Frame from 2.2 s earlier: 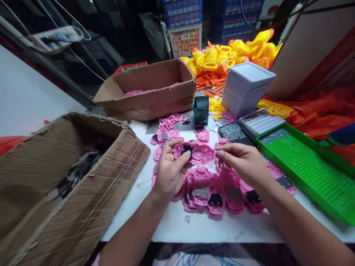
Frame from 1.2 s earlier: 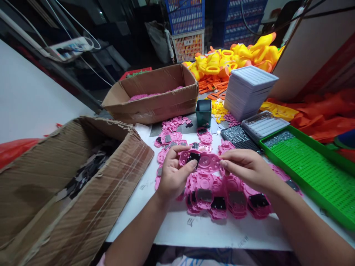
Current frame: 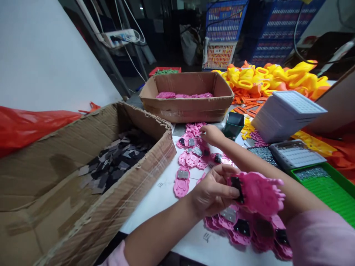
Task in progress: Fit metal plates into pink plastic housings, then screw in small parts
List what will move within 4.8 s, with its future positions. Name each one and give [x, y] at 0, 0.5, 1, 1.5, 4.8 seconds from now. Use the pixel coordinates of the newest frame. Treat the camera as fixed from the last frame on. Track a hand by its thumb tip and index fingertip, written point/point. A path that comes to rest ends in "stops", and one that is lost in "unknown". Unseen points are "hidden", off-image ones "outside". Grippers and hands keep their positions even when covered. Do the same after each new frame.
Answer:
pink housing with black plate: [255, 192] [244, 183] [240, 180] [247, 194] [220, 174]
small pink plastic latch: hidden [196, 126] [270, 170] [268, 182] hidden
left hand: [240, 197]/[236, 171] [235, 199]/[238, 169] [248, 196]/[236, 165] [257, 200]/[244, 174] [225, 158]/[220, 162]
right hand: [199, 135]/[200, 134] [195, 124]/[197, 128] [276, 177]/[269, 163] [271, 185]/[275, 177] outside/[332, 226]

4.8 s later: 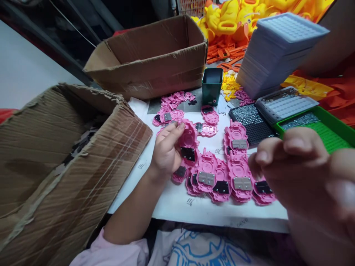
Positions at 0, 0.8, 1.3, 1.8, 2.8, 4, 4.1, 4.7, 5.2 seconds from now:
pink housing with black plate: [187, 144] [188, 136] [195, 135] stops
pink housing with black plate: [206, 130] [201, 130] [207, 116] [202, 113] [164, 117] [168, 115] [169, 115] [200, 132] [215, 141]
left hand: [185, 124]/[184, 131] [187, 127]/[184, 119] [193, 127]/[189, 129] [193, 129]/[193, 132] [154, 120]/[160, 107] [169, 123]/[162, 106] [169, 123]/[162, 106] [203, 144]/[192, 121] [214, 156]/[204, 132]
right hand: [339, 195]/[294, 176] [207, 133]/[207, 131] [213, 116]/[209, 113] [210, 111]/[209, 106] [233, 97]/[235, 95] [213, 109]/[219, 107] [212, 109]/[218, 107] [241, 123]/[240, 122] [239, 128]/[239, 131]

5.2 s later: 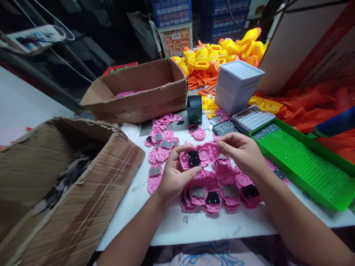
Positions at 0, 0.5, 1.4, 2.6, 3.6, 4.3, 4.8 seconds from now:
pink housing with black plate: [200, 156] [200, 162] [138, 157] [175, 173] [193, 171] [191, 181] [190, 180]
small pink plastic latch: hidden hidden hidden [218, 148] [199, 151] [197, 161] [196, 163]
left hand: [201, 168]/[191, 149] [203, 176]/[197, 160] [181, 171]/[178, 153] [191, 170]/[199, 149] [197, 164]/[201, 149] [193, 161]/[194, 174] [192, 164]/[201, 170]
right hand: [216, 144]/[218, 146] [217, 150]/[217, 155] [163, 134]/[161, 133] [216, 156]/[221, 148] [209, 163]/[203, 163] [205, 170]/[201, 166] [203, 172]/[202, 170]

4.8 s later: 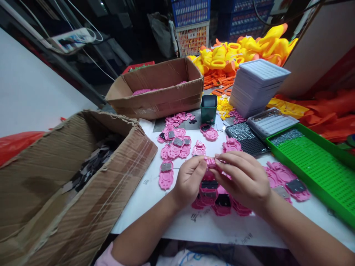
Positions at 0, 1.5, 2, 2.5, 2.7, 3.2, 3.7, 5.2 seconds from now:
pink housing with black plate: [209, 177] [197, 150] [215, 150] [210, 151] [210, 152] [211, 148] stops
pink housing with black plate: [209, 132] [209, 132] [209, 132] [209, 132] [209, 132] [206, 129] [201, 132] [189, 145]
left hand: [206, 163]/[215, 169] [184, 139]/[192, 134] [184, 139]/[188, 134] [189, 143]/[192, 138] [191, 143]/[192, 139] [191, 146]/[193, 141] [178, 137]/[184, 148] [183, 143]/[196, 136]
right hand: [216, 172]/[217, 169] [216, 171]/[207, 168] [222, 154]/[221, 156] [215, 158]/[220, 162] [214, 155]/[218, 157] [213, 135]/[213, 135] [208, 128]/[205, 127] [227, 121]/[229, 116]

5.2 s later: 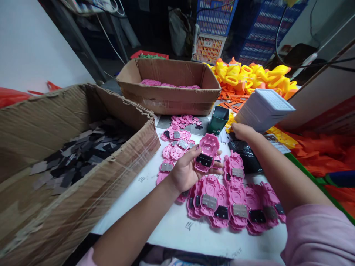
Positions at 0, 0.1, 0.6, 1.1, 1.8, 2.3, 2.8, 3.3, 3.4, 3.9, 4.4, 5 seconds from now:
pink housing with black plate: [207, 152] [207, 152] [222, 167] [237, 181] [244, 187] [240, 184] [238, 186] [235, 184] [234, 186] [226, 172] [231, 180] [245, 191]
small pink plastic latch: hidden hidden hidden hidden hidden hidden hidden [194, 117] [198, 120] [269, 164] [243, 155] [237, 172]
left hand: [202, 149]/[214, 145] [202, 148]/[214, 145] [217, 159]/[228, 160] [234, 177]/[237, 175] [243, 189]/[246, 192] [232, 180]/[242, 184] [223, 181]/[250, 186] [224, 182]/[247, 186] [221, 180]/[243, 180] [218, 161]/[232, 165] [228, 169]/[231, 162] [235, 179]/[230, 172]
right hand: [231, 134]/[232, 130] [230, 134]/[232, 130] [244, 147]/[240, 146] [241, 162]/[242, 165] [246, 170]/[246, 175] [257, 151]/[241, 146] [196, 130]/[192, 129] [195, 123]/[192, 120] [199, 124]/[197, 120] [273, 172]/[274, 170] [250, 171]/[247, 156] [245, 180]/[243, 174]

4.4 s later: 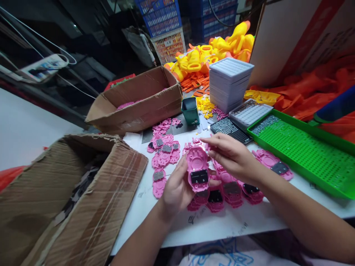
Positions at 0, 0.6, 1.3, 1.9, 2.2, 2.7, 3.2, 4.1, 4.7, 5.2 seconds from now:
pink housing with black plate: [197, 168] [206, 173] [203, 177] [202, 179] [199, 182] [192, 186] [184, 168] [196, 145] [197, 150] [197, 150]
pink housing with grey plate: [175, 151] [175, 151] [175, 151] [175, 151] [175, 151] [175, 151] [175, 151] [175, 151] [175, 151] [168, 145]
small pink plastic latch: [197, 141] [198, 158] [196, 161] [196, 164] [194, 165] hidden hidden hidden hidden hidden
left hand: [190, 159]/[199, 150] [195, 167]/[196, 161] [193, 161]/[193, 161] [193, 165]/[191, 166] [188, 166]/[188, 167] [189, 169]/[190, 165] [172, 152]/[174, 146] [167, 149]/[167, 144] [171, 154]/[161, 143] [177, 152]/[164, 139]
right hand: [210, 152]/[200, 140] [207, 162]/[198, 159] [206, 169]/[196, 165] [202, 173]/[197, 166] [201, 175]/[200, 171] [203, 183]/[199, 169] [200, 179]/[196, 166] [200, 150]/[203, 151] [207, 124]/[211, 126] [211, 119]/[214, 114]

